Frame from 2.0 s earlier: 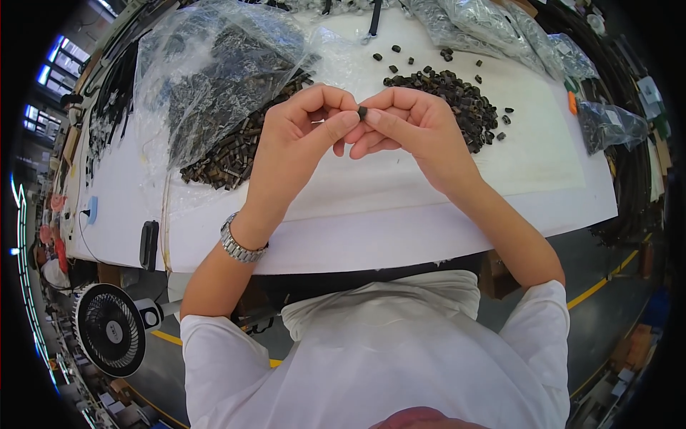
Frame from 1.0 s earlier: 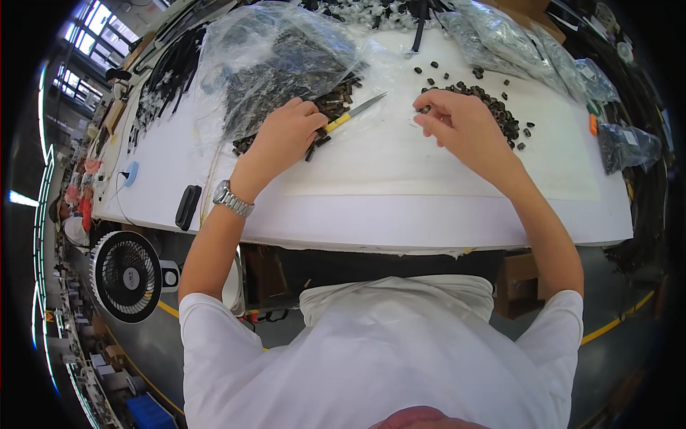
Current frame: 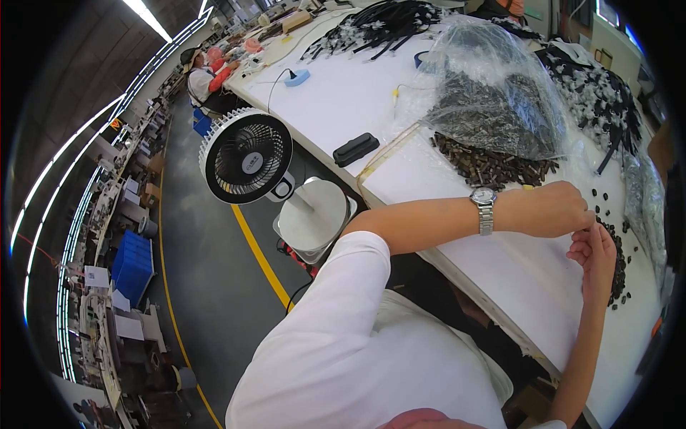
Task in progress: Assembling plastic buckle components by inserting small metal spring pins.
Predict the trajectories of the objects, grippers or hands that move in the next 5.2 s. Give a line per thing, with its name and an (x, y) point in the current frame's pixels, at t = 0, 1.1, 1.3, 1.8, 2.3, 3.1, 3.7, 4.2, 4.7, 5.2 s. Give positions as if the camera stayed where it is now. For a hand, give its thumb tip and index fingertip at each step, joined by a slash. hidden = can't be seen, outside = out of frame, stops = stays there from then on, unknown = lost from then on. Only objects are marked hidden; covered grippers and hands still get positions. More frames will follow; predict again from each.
small dark buckle loop: hidden (577, 217) (578, 215) (573, 219) hidden hidden (574, 222) (576, 213) (573, 220) (564, 211)
left hand: (573, 225)/(571, 222) (577, 221)/(579, 216) (575, 217)/(576, 214) (570, 220)/(567, 220) (572, 221)/(569, 218) (563, 224)/(561, 221) (571, 220)/(568, 216) (573, 211)/(573, 213) (572, 222)/(567, 225) (559, 213)/(555, 214)
right hand: (593, 221)/(582, 222) (584, 226)/(577, 223) (583, 224)/(575, 224) (575, 226)/(571, 228) (581, 219)/(571, 226) (572, 221)/(562, 233) (577, 222)/(569, 231) (579, 212)/(577, 213) (577, 218)/(573, 220) (566, 218)/(565, 227)

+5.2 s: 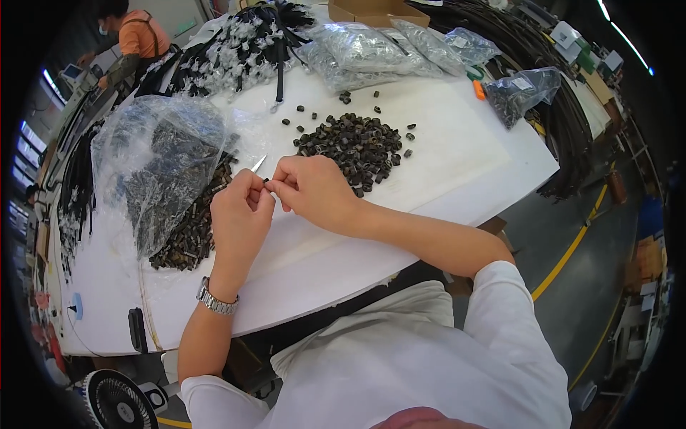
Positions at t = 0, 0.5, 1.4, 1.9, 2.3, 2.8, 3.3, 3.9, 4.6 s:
small dark buckle loop: (266, 182) (263, 185) (277, 187) (285, 204) (291, 207) (281, 183) (269, 180) (265, 193) (263, 183)
left hand: (264, 189)/(263, 195) (261, 191)/(257, 192) (269, 190)/(268, 186) (281, 204)/(279, 206) (286, 208)/(284, 208) (278, 187)/(279, 188) (265, 186)/(267, 180) (259, 197)/(258, 193) (258, 186)/(256, 186)
right hand: (272, 185)/(282, 188) (266, 179)/(265, 190) (281, 187)/(281, 185) (291, 203)/(295, 200) (295, 203)/(300, 201) (287, 182)/(290, 177) (280, 180)/(270, 174) (275, 191)/(265, 188) (273, 183)/(265, 181)

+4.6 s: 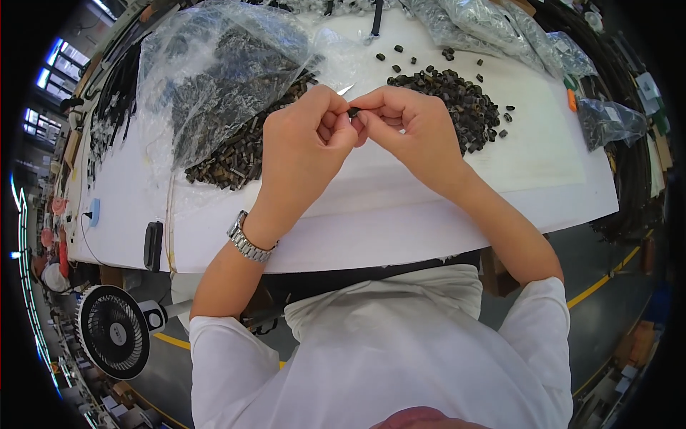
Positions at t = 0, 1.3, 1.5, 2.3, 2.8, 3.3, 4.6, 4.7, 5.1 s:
small dark buckle loop: hidden hidden hidden hidden hidden hidden hidden (329, 121) (357, 131)
left hand: (345, 114)/(344, 113) (346, 122)/(347, 121) (349, 117)/(349, 118) (349, 120)/(350, 121) (349, 104)/(351, 110) (355, 109)/(354, 113) (285, 115)/(287, 112) (320, 116)/(325, 115) (349, 127)/(351, 117)
right hand: (365, 115)/(354, 111) (371, 128)/(358, 115) (372, 123)/(361, 119) (368, 121)/(353, 123) (369, 108)/(351, 116) (370, 107)/(356, 125) (349, 142)/(349, 143) (350, 121)/(346, 131) (368, 125)/(361, 134)

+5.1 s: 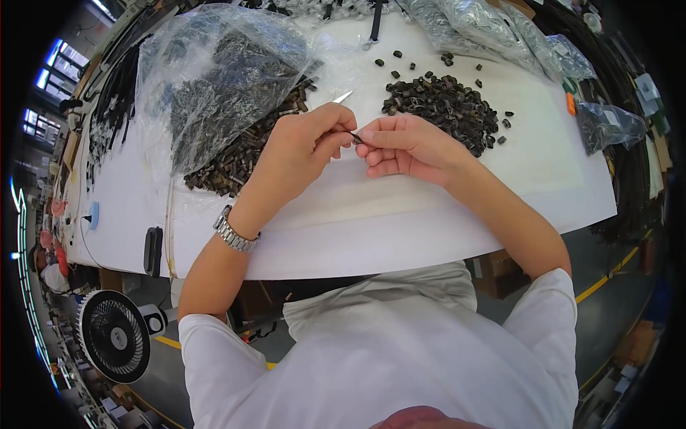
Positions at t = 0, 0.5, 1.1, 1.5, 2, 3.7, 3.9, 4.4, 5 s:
small dark buckle loop: (356, 138) (350, 123) (353, 126) (346, 127) (349, 128) (336, 131) (339, 133) (346, 139) (365, 162)
left hand: (348, 134)/(350, 125) (347, 129)/(353, 114) (353, 132)/(360, 120) (345, 132)/(353, 117) (343, 131)/(355, 114) (338, 135)/(343, 111) (335, 141)/(347, 116) (341, 142)/(344, 133) (363, 162)/(356, 160)
right hand: (367, 132)/(360, 141) (366, 125)/(356, 128) (370, 127)/(359, 133) (355, 127)/(352, 134) (358, 124)/(355, 135) (345, 136)/(353, 135) (342, 132)/(341, 143) (353, 143)/(352, 141) (374, 162)/(377, 160)

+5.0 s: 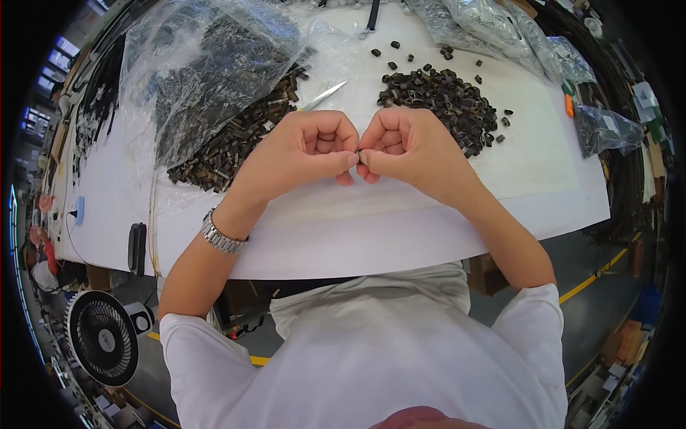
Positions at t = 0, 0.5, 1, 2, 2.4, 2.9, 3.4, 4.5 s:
small dark buckle loop: (358, 157) (356, 129) (355, 126) (353, 128) (345, 129) (349, 121) (344, 123) (354, 115)
left hand: (356, 157)/(348, 155) (350, 131)/(346, 134) (345, 128)/(358, 124) (339, 135)/(346, 118) (332, 132)/(335, 122) (339, 127)/(337, 128) (329, 123)/(333, 119) (343, 113)/(339, 117)
right hand: (368, 157)/(371, 155) (364, 129)/(366, 124) (369, 130)/(358, 115) (358, 136)/(356, 128) (356, 134)/(348, 127) (358, 128)/(349, 126) (354, 126)/(348, 130) (365, 118)/(351, 111)

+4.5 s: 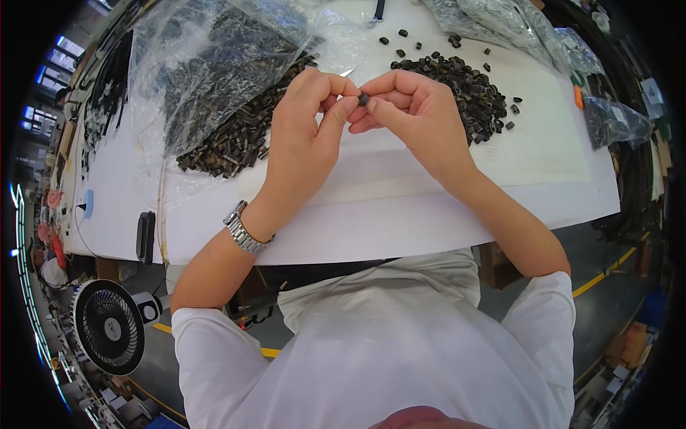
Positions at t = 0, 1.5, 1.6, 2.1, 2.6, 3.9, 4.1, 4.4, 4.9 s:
left hand: (352, 98)/(348, 102) (310, 88)/(306, 84) (312, 89)/(307, 87) (352, 90)/(356, 94) (353, 107)/(360, 111) (364, 113)/(356, 121) (360, 108)/(351, 115) (358, 110)/(353, 109) (356, 114)/(344, 118)
right hand: (374, 102)/(359, 96) (359, 111)/(348, 103) (358, 114)/(349, 107) (369, 96)/(362, 95) (371, 93)/(365, 102) (374, 99)/(380, 111) (369, 99)/(377, 115) (374, 95)/(373, 104) (362, 111)/(358, 112)

